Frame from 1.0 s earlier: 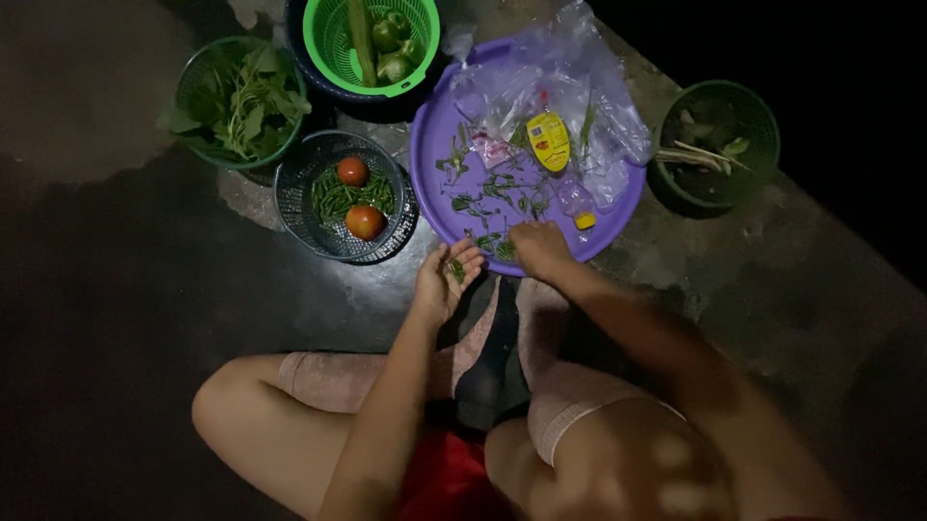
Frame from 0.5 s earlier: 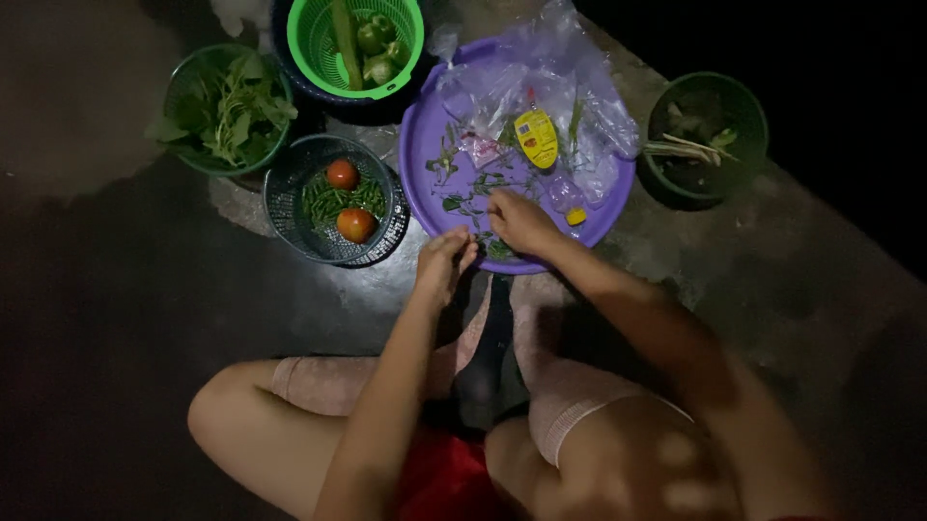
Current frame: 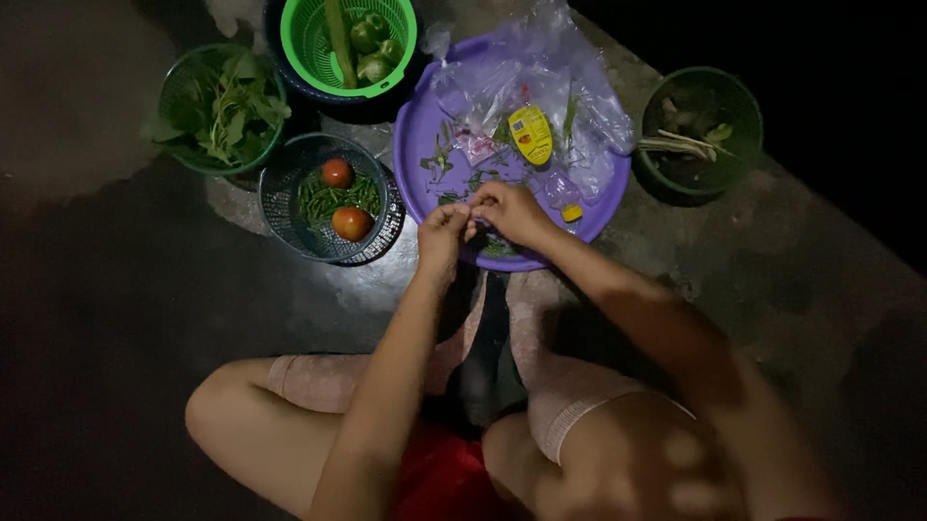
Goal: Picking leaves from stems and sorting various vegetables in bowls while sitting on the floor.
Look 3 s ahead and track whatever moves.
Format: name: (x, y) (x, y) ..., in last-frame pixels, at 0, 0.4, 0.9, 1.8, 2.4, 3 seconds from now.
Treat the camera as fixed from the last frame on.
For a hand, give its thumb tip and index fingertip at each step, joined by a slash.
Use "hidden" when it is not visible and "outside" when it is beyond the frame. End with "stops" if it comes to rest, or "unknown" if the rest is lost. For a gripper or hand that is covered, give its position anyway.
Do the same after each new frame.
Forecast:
small leafy sprig: (483, 239) (483, 239) (483, 239) (483, 239) (490, 241) (467, 222)
left hand: (465, 207)/(469, 208) (463, 199)/(470, 200) (463, 206)/(471, 211) (430, 229)/(449, 226) (437, 228)/(456, 222) (455, 223)/(461, 221)
right hand: (476, 210)/(477, 206) (477, 201)/(479, 199) (480, 207)/(481, 211) (505, 245)/(504, 242) (506, 247)/(512, 247) (468, 213)/(471, 214)

